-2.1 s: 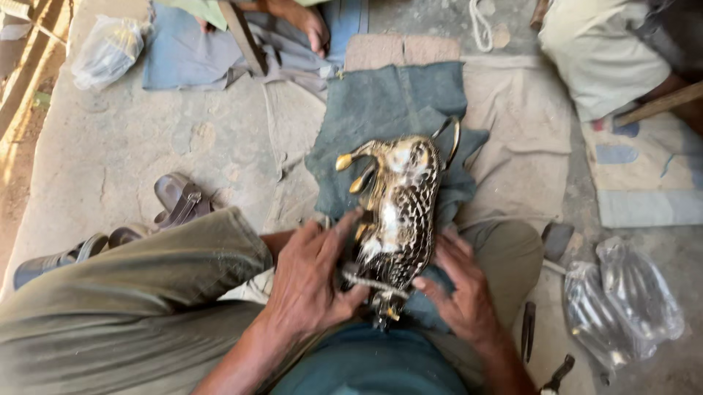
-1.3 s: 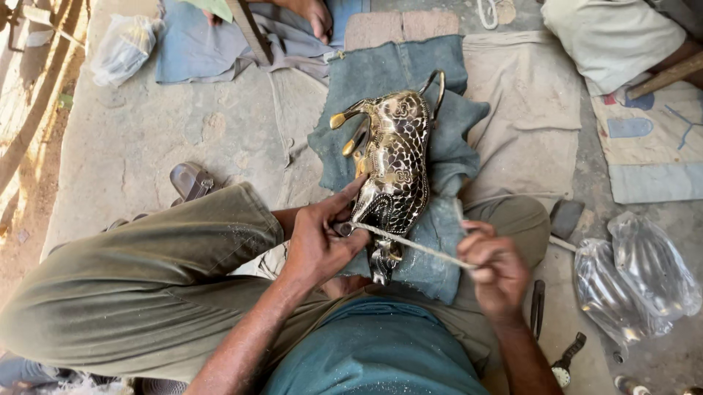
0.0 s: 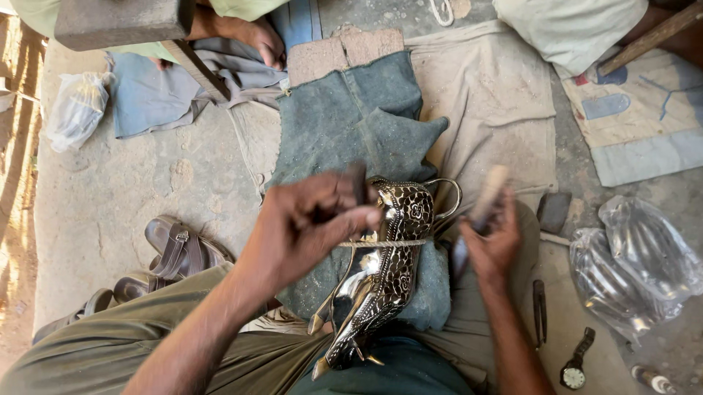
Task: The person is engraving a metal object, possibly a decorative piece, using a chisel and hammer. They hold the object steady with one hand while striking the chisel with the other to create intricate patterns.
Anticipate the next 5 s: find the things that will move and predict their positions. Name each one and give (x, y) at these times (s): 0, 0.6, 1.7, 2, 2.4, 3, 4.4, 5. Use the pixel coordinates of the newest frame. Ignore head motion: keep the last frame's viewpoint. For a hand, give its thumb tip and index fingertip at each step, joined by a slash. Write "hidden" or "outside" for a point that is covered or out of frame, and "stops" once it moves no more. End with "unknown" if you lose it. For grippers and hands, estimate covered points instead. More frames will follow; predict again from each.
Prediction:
small steel chisel: (358, 187) (434, 156) (447, 162) (449, 162) (449, 163) (452, 169) (419, 161) (427, 162)
wooden mallet stick: (480, 214) (523, 231) (539, 171) (556, 154) (549, 164) (544, 180) (596, 234) (487, 155)
left hand: (369, 220)/(368, 210) (430, 184)/(435, 140) (438, 184)/(449, 149) (439, 186)/(454, 149) (440, 189)/(456, 150) (437, 192)/(454, 157) (415, 192)/(405, 169) (426, 183)/(429, 148)
right hand: (459, 209)/(506, 172) (503, 251)/(515, 231) (554, 220)/(554, 193) (553, 226)/(547, 193) (540, 227)/(539, 202) (537, 234)/(537, 208) (569, 218)/(579, 201) (531, 193)/(517, 139)

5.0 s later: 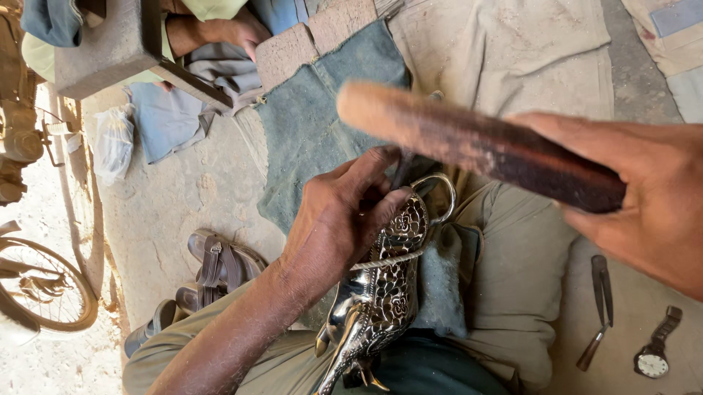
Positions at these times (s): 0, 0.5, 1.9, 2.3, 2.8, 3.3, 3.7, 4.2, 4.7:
small steel chisel: (402, 172) (409, 165) (423, 174) (424, 177) (386, 184) (390, 179) (395, 175) (401, 183) (407, 178)
wooden mallet stick: (483, 146) (490, 98) (478, 133) (478, 134) (476, 128) (484, 112) (490, 98) (461, 155) (475, 112)
left hand: (406, 197)/(402, 155) (409, 204)/(408, 153) (415, 207)/(428, 159) (412, 211)/(426, 170) (397, 211)/(380, 187) (399, 207)/(387, 167) (402, 210)/(393, 166) (404, 211)/(403, 161) (406, 213)/(410, 162)
right hand: (548, 187)/(518, 121) (519, 195)/(498, 127) (525, 201)/(505, 124) (521, 203)/(500, 125) (545, 190)/(525, 109) (550, 196)/(504, 124) (519, 191)/(497, 129) (523, 197)/(498, 136) (520, 202)/(500, 124)

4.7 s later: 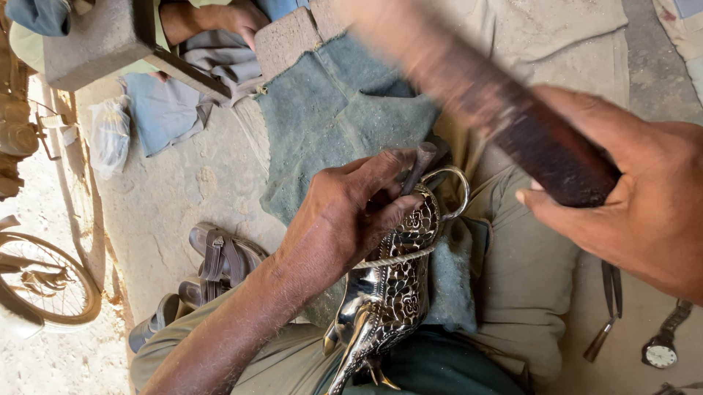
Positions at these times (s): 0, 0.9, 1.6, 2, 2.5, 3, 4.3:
small steel chisel: (417, 170) (424, 175) (431, 162) (443, 178) (438, 164) (449, 174) (458, 174)
wooden mallet stick: (489, 99) (473, 129) (617, 107) (610, 140) (668, 217) (616, 149) (589, 178)
left hand: (417, 208)/(420, 153) (420, 204)/(424, 161) (428, 196)/(437, 145) (435, 208)/(459, 152) (432, 190)/(440, 148) (435, 203)/(457, 162) (435, 207)/(469, 161)
right hand: (536, 194)/(516, 112) (529, 199)/(508, 125) (575, 212)/(591, 181) (597, 236)/(595, 207) (609, 236)/(630, 199) (584, 230)/(587, 200) (588, 242)/(598, 204)

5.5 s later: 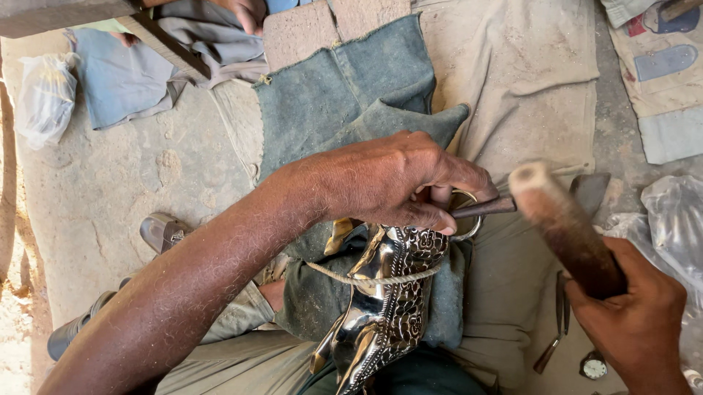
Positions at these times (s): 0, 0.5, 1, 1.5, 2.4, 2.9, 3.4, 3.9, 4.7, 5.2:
small steel chisel: (480, 208) (476, 196) (446, 181) (441, 160) (459, 172) (462, 177) (466, 183) (467, 188) (472, 192) (476, 188)
wooden mallet stick: (568, 230) (647, 235) (667, 198) (649, 165) (575, 178) (649, 172) (579, 193) (660, 187) (664, 223) (612, 194)
left hand: (457, 236)/(502, 193) (449, 222)/(479, 180) (432, 220)/(443, 181) (432, 199)/(441, 144) (441, 209)/(459, 153) (439, 218)/(471, 155) (444, 220)/(485, 174) (444, 220)/(482, 177) (443, 223)/(483, 186) (447, 218)/(488, 167)
right hand: (564, 275)/(580, 248) (574, 271)/(589, 253) (592, 230)/(608, 199) (584, 238)/(601, 202) (584, 237)/(587, 206) (579, 248)/(588, 215) (586, 247)/(598, 213) (588, 246)/(604, 215) (596, 255)/(611, 225) (571, 254)/(585, 228)

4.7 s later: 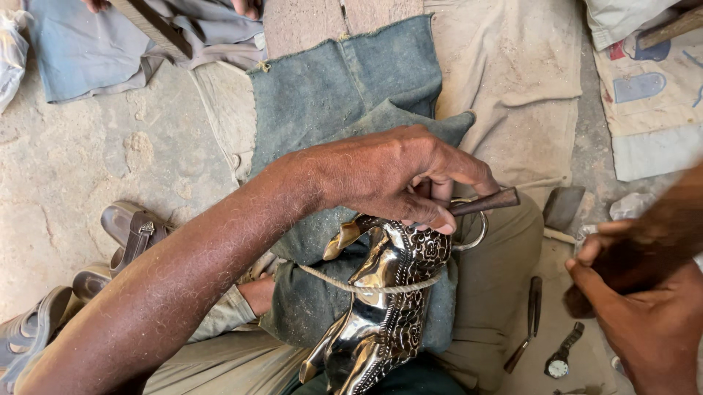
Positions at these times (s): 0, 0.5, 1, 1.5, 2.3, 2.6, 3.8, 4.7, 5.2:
small steel chisel: (480, 204) (482, 199) (479, 202) (412, 166) (392, 168) (393, 167) (396, 166) (410, 177) (421, 228)
wooden mallet stick: (648, 241) (599, 210) (631, 209) (615, 199) (488, 69) (466, 77) (434, 109) (534, 86) (637, 209)
left hand: (449, 234)/(491, 198) (452, 228)/(494, 178) (447, 231)/(488, 196) (423, 186)/(404, 169) (411, 194)/(379, 180) (409, 195)/(381, 181) (406, 195)/(388, 170) (424, 207)/(405, 196) (433, 261)/(409, 236)
right hand: (583, 268)/(599, 240) (556, 265)/(572, 240) (564, 251)/(589, 230) (557, 239)/(577, 207) (581, 105)/(544, 61) (554, 113)/(513, 60) (523, 117)/(489, 74) (551, 153)/(555, 91) (558, 267)/(590, 214)

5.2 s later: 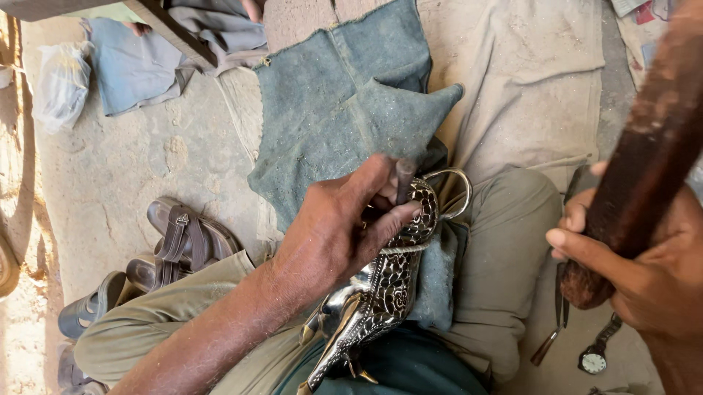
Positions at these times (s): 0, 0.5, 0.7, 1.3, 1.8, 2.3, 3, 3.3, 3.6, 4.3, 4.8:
small steel chisel: (403, 184) (399, 191) (394, 184) (403, 193) (407, 189) (410, 199) (418, 189) (420, 190) (423, 196) (388, 171) (392, 184)
wooden mallet stick: (643, 159) (535, 174) (513, 168) (486, 185) (478, 140) (487, 193) (577, 177) (579, 177) (550, 212) outside (522, 144)
left hand: (417, 216)/(391, 192) (413, 213)/(404, 181) (412, 209)/(397, 174) (412, 212)/(407, 175) (411, 214)/(409, 173) (414, 217)/(415, 184) (415, 220)/(425, 170) (417, 219)/(429, 172) (419, 221)/(432, 178) (406, 203)/(374, 189) (406, 209)/(383, 194)
right hand: (561, 229)/(595, 171) (584, 248)/(602, 197) (581, 252)/(594, 216) (563, 244)/(585, 221) (550, 227)/(585, 214) (565, 266)/(595, 244) (587, 272)/(623, 265) (590, 275)/(625, 266) (596, 283)/(632, 285) (642, 232)/(660, 196) (643, 231)/(617, 165)

